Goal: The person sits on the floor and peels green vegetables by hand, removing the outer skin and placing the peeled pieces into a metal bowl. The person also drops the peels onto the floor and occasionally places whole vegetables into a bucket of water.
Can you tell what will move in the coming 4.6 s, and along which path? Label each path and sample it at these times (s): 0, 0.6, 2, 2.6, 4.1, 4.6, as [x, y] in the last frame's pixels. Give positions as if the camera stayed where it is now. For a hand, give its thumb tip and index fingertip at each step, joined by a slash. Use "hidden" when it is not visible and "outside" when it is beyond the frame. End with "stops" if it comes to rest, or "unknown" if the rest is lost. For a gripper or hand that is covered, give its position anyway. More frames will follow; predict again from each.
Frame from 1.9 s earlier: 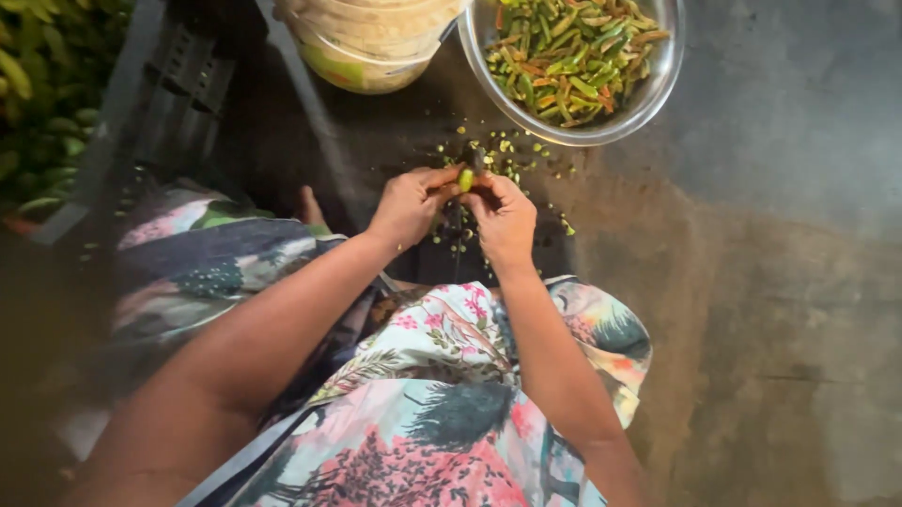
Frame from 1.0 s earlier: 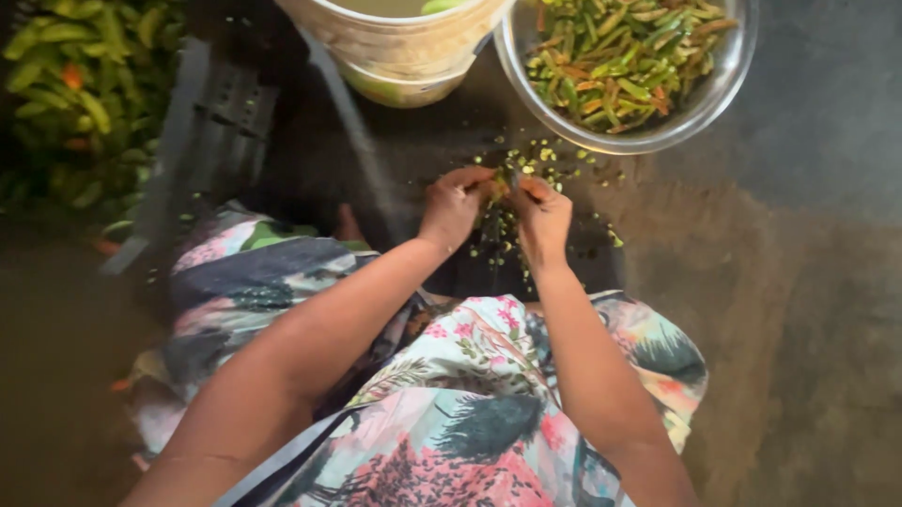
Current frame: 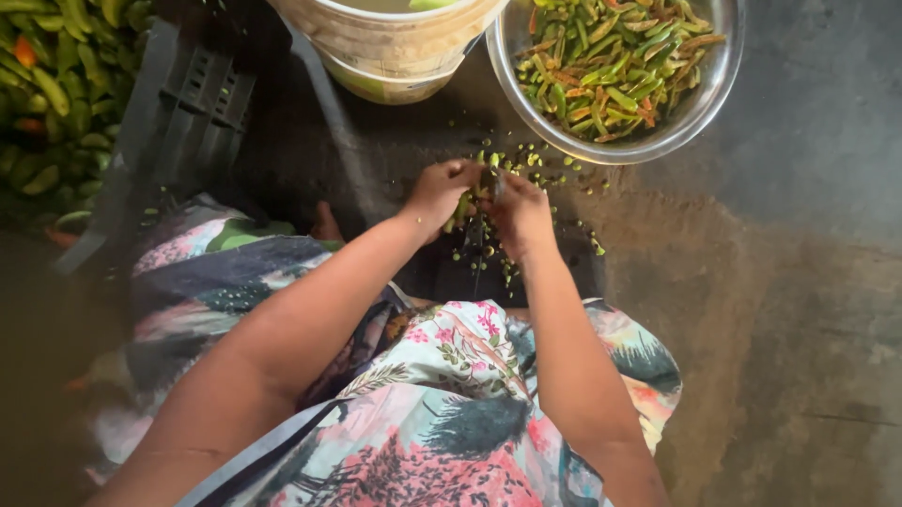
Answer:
small green ivy gourd: [483, 183] [455, 163] [482, 184] [474, 159] [487, 172] [492, 166]
left hand: [476, 171]/[482, 175] [456, 142]/[464, 138] [479, 185]/[476, 176] [473, 158]/[471, 151] [482, 167]/[480, 165] [488, 151]/[487, 148]
right hand: [497, 183]/[490, 172] [520, 173]/[522, 164] [496, 192]/[489, 188] [533, 178]/[529, 164] [502, 170]/[501, 176] [513, 156]/[503, 151]

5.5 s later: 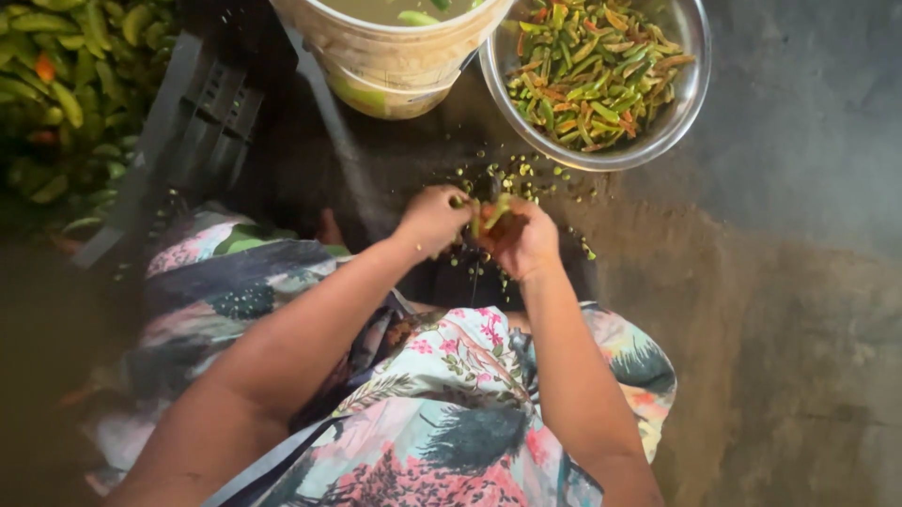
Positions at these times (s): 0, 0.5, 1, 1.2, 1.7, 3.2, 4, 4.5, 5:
small green ivy gourd: [486, 215] [480, 204] [490, 207] [488, 205] [493, 202] [485, 239] hidden hidden hidden
left hand: [478, 208]/[470, 206] [469, 213]/[473, 203] [474, 210]/[481, 199] [470, 208]/[471, 191] [471, 198]/[479, 184] [484, 230]/[480, 227] [486, 203]/[486, 188] [472, 199]/[476, 184] [472, 188]/[468, 175]
right hand: [512, 199]/[497, 199] [485, 221]/[490, 213] [480, 220]/[487, 212] [486, 217]/[489, 208] [496, 207]/[498, 197] [483, 232]/[485, 225] [592, 155]/[592, 158] [493, 207]/[495, 202] [481, 199]/[492, 198]

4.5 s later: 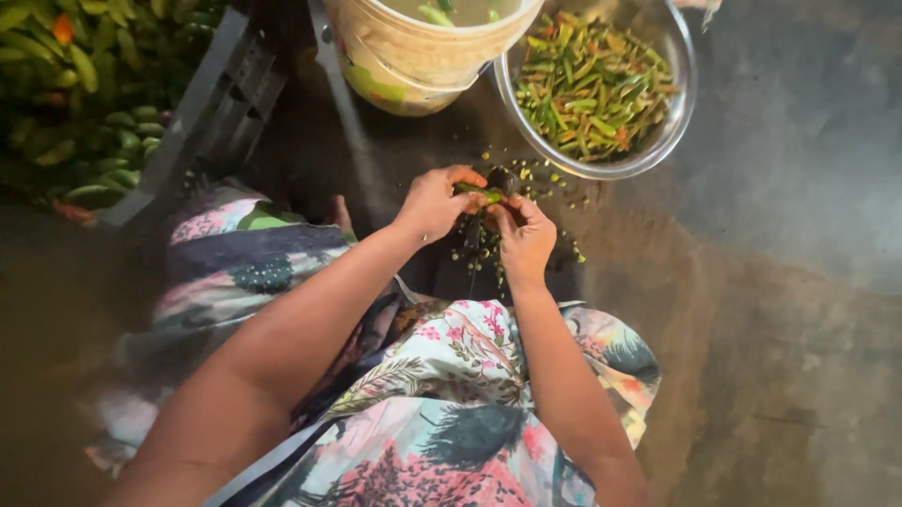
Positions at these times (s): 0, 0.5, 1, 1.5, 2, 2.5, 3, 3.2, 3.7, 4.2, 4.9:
left hand: [477, 198]/[481, 184] [474, 188]/[471, 176] [477, 203]/[478, 202] [485, 211]/[490, 188] [474, 208]/[482, 191] [481, 195]/[481, 184] [480, 182]/[480, 184] [483, 176]/[480, 176] [482, 205]/[479, 193] [481, 200]/[480, 186] [475, 189]/[469, 182]
right hand: [495, 207]/[496, 203] [485, 198]/[495, 198] [487, 216]/[486, 206] [497, 213]/[501, 202] [495, 213]/[497, 208] [496, 202]/[498, 192] [496, 193]/[487, 190] [497, 186]/[492, 180] [493, 211]/[496, 201] [499, 205]/[501, 200] [494, 195]/[493, 186]

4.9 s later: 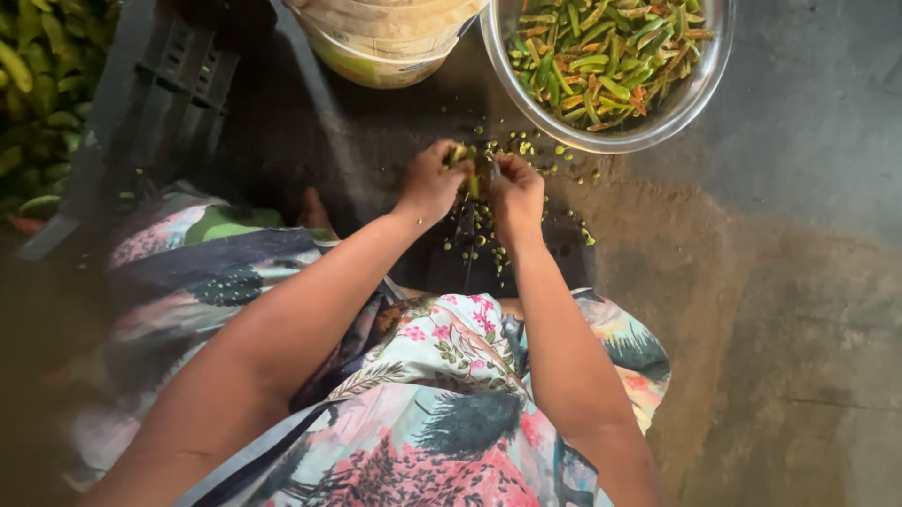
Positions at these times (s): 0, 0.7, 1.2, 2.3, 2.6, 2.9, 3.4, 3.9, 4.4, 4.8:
small green ivy gourd: [472, 175] [474, 195] [487, 186] [474, 183] [475, 184] [476, 182] [478, 167] [478, 164] [464, 170] hidden
left hand: [469, 163]/[462, 155] [472, 196]/[480, 191] [467, 187]/[478, 179] [471, 164]/[467, 158] [471, 164]/[468, 163] [471, 160]/[473, 158] [473, 149]/[472, 143] [475, 162]/[475, 151] [457, 165]/[464, 155] [480, 182]/[480, 176]
right hand: [490, 169]/[489, 159] [483, 185]/[486, 176] [474, 198]/[485, 190] [489, 173]/[487, 163] [488, 163]/[485, 161] [494, 159]/[491, 157] [556, 163]/[557, 152] [490, 176]/[489, 164] [486, 179]/[479, 173] [518, 191]/[517, 180]

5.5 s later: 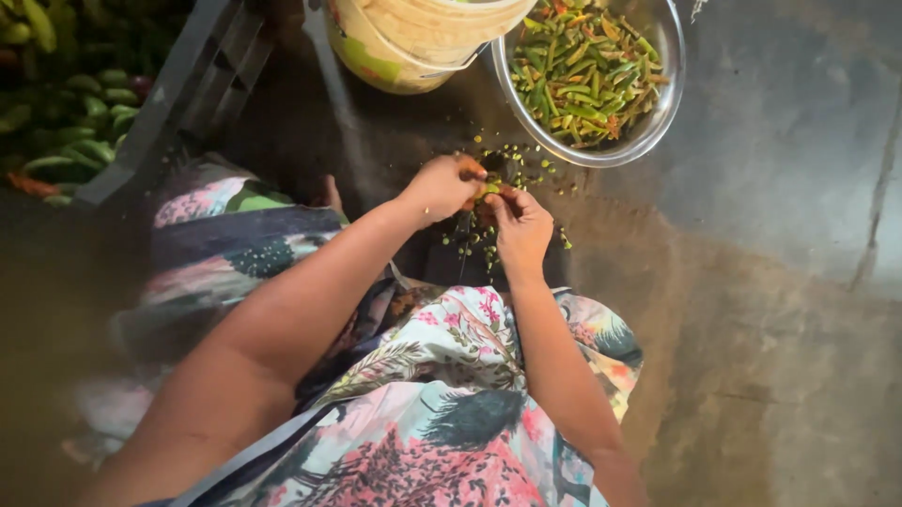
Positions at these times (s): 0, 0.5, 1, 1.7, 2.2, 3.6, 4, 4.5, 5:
small green ivy gourd with orange flesh: [488, 189] [480, 184] [464, 177] [471, 181] [470, 177] [475, 185] [467, 181] [475, 183] [485, 146]
left hand: [482, 185]/[482, 179] [468, 185]/[474, 177] [475, 179]/[471, 173] [465, 182]/[471, 170] [457, 177]/[455, 174] [467, 181]/[469, 169] [471, 171]/[472, 165] [471, 162]/[467, 158] [475, 139]/[474, 131]
right hand: [492, 198]/[492, 191] [485, 188]/[492, 196] [480, 181]/[484, 173] [484, 190]/[486, 191] [477, 178]/[482, 171] [478, 193]/[478, 185] [477, 176]/[479, 183] [484, 172]/[479, 168] [501, 153]/[499, 145]

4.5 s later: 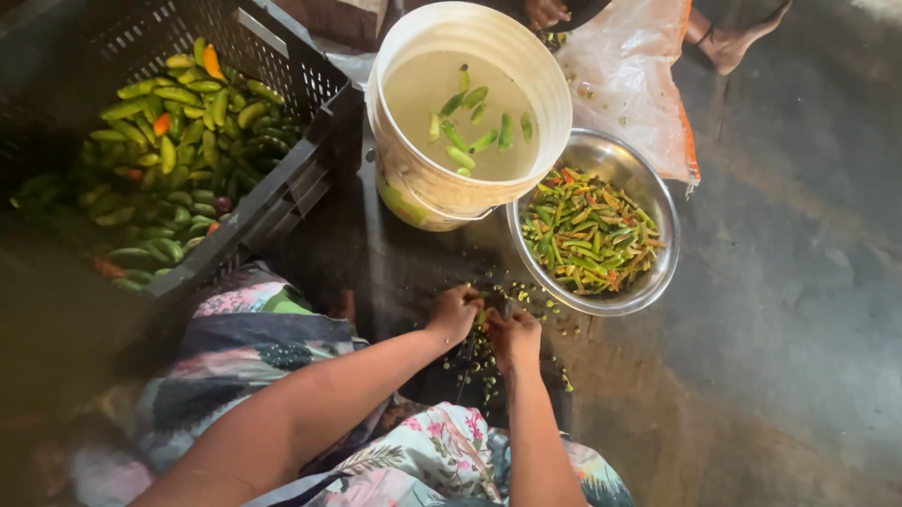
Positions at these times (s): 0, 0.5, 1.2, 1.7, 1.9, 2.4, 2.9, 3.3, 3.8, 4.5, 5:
small green ivy gourd with orange flesh: [486, 315] [498, 284] [485, 313] [487, 313] [487, 316] [501, 296] [490, 301] [477, 290] [485, 324] [499, 318] [493, 315]
left hand: [485, 297]/[481, 291] [489, 277]/[490, 270] [481, 319]/[486, 305] [485, 315]/[484, 306] [482, 314]/[481, 307] [497, 298]/[495, 288] [486, 294]/[485, 290] [481, 282]/[480, 272] [474, 316]/[486, 317] [486, 316]/[490, 306] [481, 311]/[481, 301]
right hand: [495, 307]/[492, 303] [512, 293]/[510, 285] [496, 324]/[498, 323] [501, 319]/[501, 318] [494, 325]/[493, 313] [519, 302]/[523, 293] [501, 304]/[500, 297] [534, 318]/[535, 310] [486, 333]/[495, 324] [498, 322]/[504, 318] [491, 317]/[494, 308]

